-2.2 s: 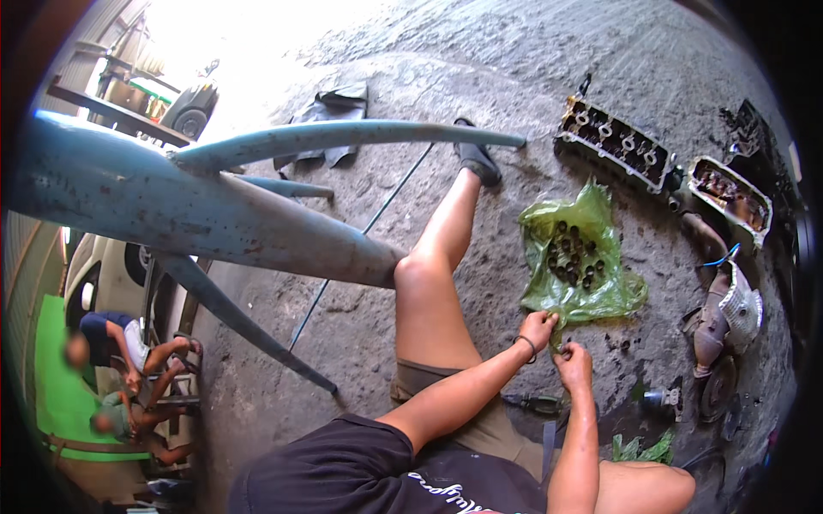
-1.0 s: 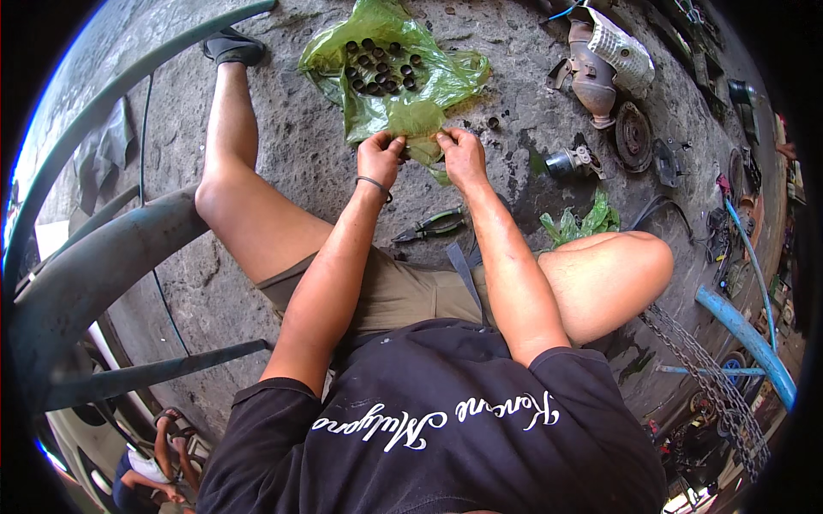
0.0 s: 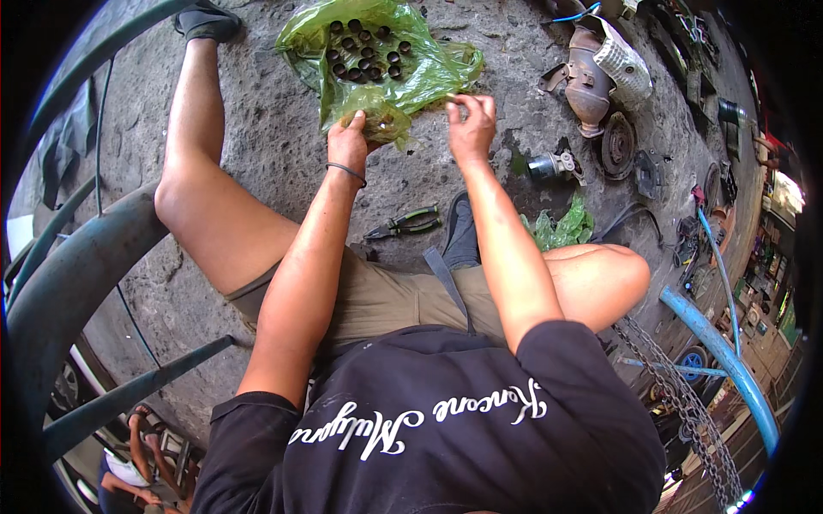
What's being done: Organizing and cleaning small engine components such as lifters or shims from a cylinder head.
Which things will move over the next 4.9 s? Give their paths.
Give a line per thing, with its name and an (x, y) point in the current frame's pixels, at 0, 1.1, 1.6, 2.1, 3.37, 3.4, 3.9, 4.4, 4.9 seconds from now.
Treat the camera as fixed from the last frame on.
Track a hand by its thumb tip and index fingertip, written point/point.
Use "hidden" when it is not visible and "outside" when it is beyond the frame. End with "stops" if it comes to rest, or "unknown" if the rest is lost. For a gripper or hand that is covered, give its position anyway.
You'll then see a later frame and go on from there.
green plastic strip: (383, 121) (356, 108) (362, 113) stops
left hand: (362, 109)/(372, 106) (361, 98)/(361, 94) (347, 101)/(358, 79) (348, 97)/(350, 92) (355, 108)/(352, 104) (356, 108)/(352, 104) (360, 105)/(356, 100) (356, 110)/(355, 96) (358, 120)/(361, 105)
right hand: (451, 103)/(455, 102) (365, 98)/(371, 93) (379, 117)/(374, 109) (375, 116)/(375, 111) (364, 106)/(365, 101) (364, 106)/(365, 101) (368, 113)/(360, 93) (375, 111)/(370, 103) (368, 112)/(366, 105)

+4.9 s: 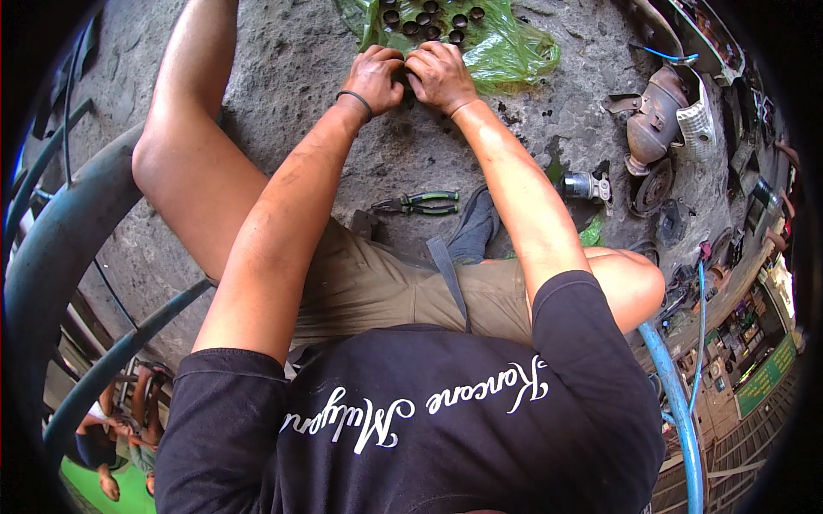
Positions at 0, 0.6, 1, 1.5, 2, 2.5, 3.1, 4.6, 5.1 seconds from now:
green plastic strip: (404, 72) (405, 76) (404, 79) (395, 63) (428, 127) (428, 168) (435, 305) (507, 280) (541, 259)
small dark metal valve lifter: hidden hidden (406, 80) hidden hidden hidden (425, 359) hidden hidden
left hand: (396, 78)/(403, 62) (399, 67)/(394, 62) (398, 68)/(392, 63) (349, 26)/(338, 23) (402, 91)/(438, 88) (397, 119)/(442, 116) (376, 305)/(490, 213) (465, 296)/(453, 275) (471, 293)/(497, 230)
right hand: (410, 73)/(409, 64) (413, 67)/(410, 52) (405, 88)/(407, 67) (402, 75)/(419, 55) (414, 154)/(440, 123) (432, 203)/(455, 168) (431, 326)/(439, 270) (519, 338)/(565, 245) (563, 325)/(648, 236)

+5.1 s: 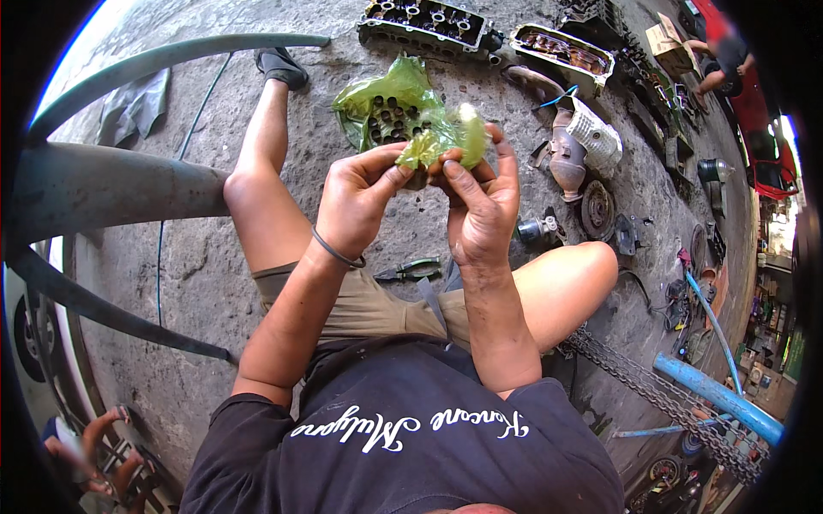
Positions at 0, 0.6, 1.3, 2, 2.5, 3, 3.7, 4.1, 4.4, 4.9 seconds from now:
green plastic strip: (435, 145) (396, 196) (419, 182) (433, 196) (440, 199) (439, 198) (429, 203) (424, 193) (407, 170) (306, 157)
left hand: (411, 163)/(420, 153) (421, 206)/(421, 200) (421, 193)/(420, 185) (419, 203)/(421, 189) (420, 195)/(426, 184) (427, 190)/(427, 193) (402, 192)/(401, 201) (409, 202)/(399, 213) (389, 178)/(383, 187) (329, 184)/(327, 193)
right hand: (457, 165)/(483, 128) (424, 202)/(414, 191) (434, 194)/(433, 184) (449, 188)/(434, 188) (451, 192)/(435, 189) (449, 197)/(447, 187) (457, 201)/(460, 198) (451, 201)/(455, 200) (450, 182)/(452, 175) (638, 223)/(636, 218)

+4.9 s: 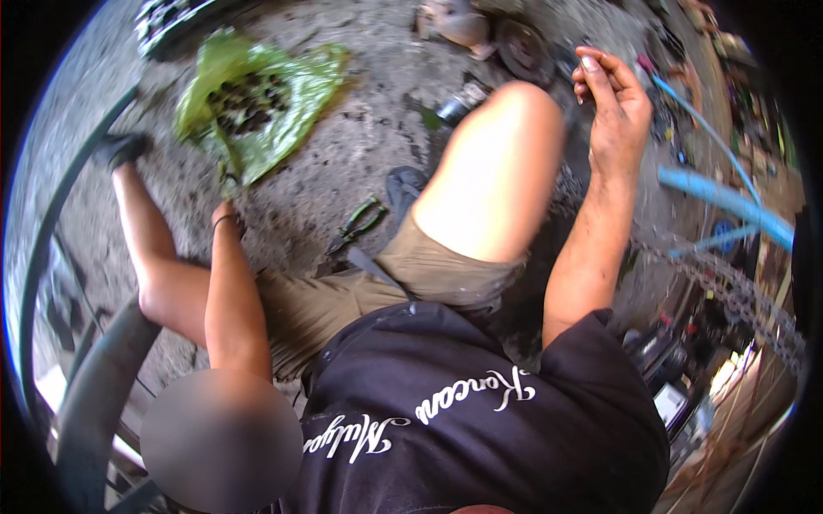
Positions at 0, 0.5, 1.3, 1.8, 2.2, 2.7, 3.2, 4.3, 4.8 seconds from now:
green plastic strip: (229, 184) (256, 170) stops
green plastic strip: hidden (531, 177) (422, 135) (319, 125) (318, 144) (318, 163) (321, 158) (307, 166) (307, 168)
small dark metal valve lifter: (306, 109) (306, 109) (306, 109) (306, 109) (306, 109) (306, 109) (324, 103) hidden hidden
left hand: (269, 186)/(272, 193) (264, 188)/(264, 199) (343, 136)/(326, 91) (299, 151)/(296, 149) (297, 145)/(311, 144) (303, 166)/(300, 149) (300, 168)/(294, 166) (306, 183)/(308, 170) (305, 170)/(302, 166)
right hand: (590, 77)/(586, 70) (527, 188)/(540, 185) (389, 103)/(380, 105) (317, 84)/(329, 75) (314, 130)/(321, 131) (320, 154)/(324, 144) (322, 111)/(325, 106) (313, 166)/(314, 158) (318, 171)/(305, 161)

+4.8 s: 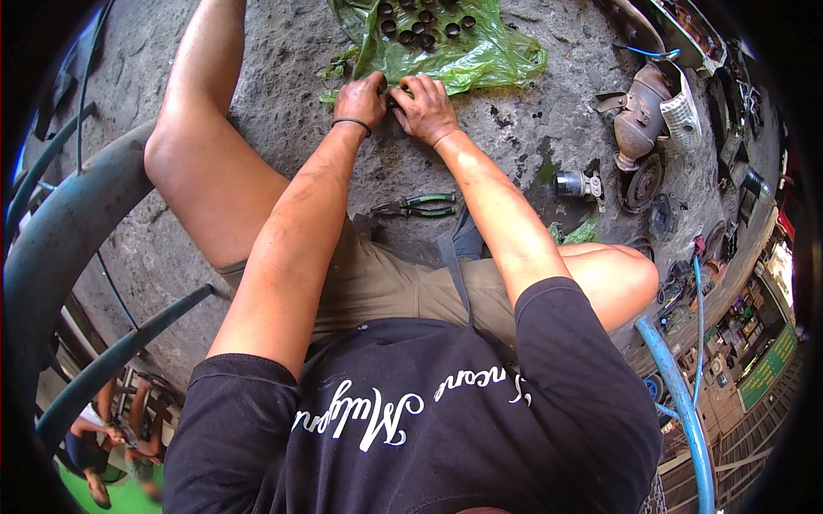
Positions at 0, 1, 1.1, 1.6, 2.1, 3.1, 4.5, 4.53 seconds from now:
green plastic strip: (388, 95) (433, 155) (428, 180) (450, 224) (441, 250) (466, 313) (455, 223) (454, 227)
left hand: (385, 94)/(383, 86) (416, 115)/(433, 116) (418, 135)/(440, 133) (405, 192)/(453, 167) (395, 203)/(437, 171) (437, 283)/(467, 258) (443, 226)/(444, 213) (442, 224)/(443, 211)
right hand: (399, 107)/(395, 89) (451, 156)/(459, 144) (458, 181)/(444, 190) (463, 250)/(461, 227) (431, 278)/(478, 267) (561, 373)/(523, 282) (476, 225)/(479, 210) (473, 229)/(476, 214)

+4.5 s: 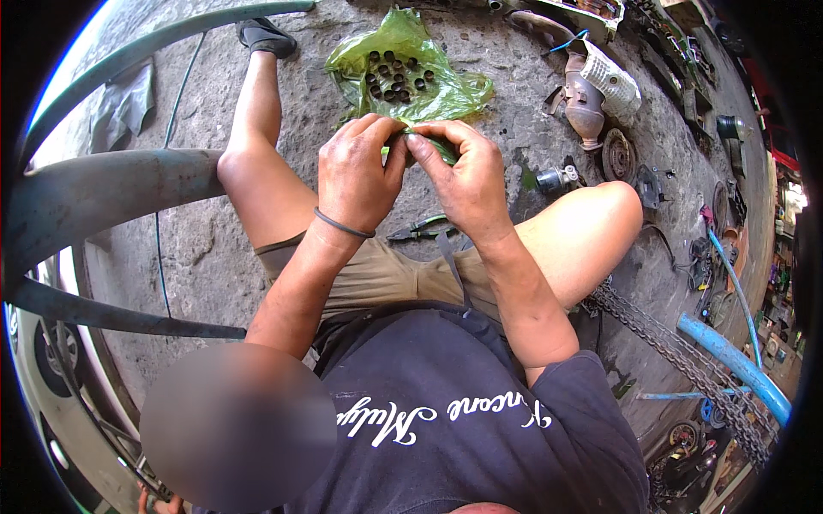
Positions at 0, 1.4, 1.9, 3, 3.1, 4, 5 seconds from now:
green plastic strip: (411, 141) (425, 142) (445, 151) (407, 142) (410, 155) (362, 158) (362, 158)
left hand: (403, 141)/(401, 132) (419, 144)/(416, 133) (420, 162)/(420, 156) (384, 132)/(377, 130) (363, 139)/(356, 136) (343, 149)/(338, 154) (405, 129)/(408, 134)
right hand: (421, 135)/(424, 133) (433, 148)/(435, 140) (471, 150)/(465, 142) (432, 144)/(439, 144) (421, 157)/(427, 157) (715, 193)/(716, 188) (683, 177)/(685, 167)

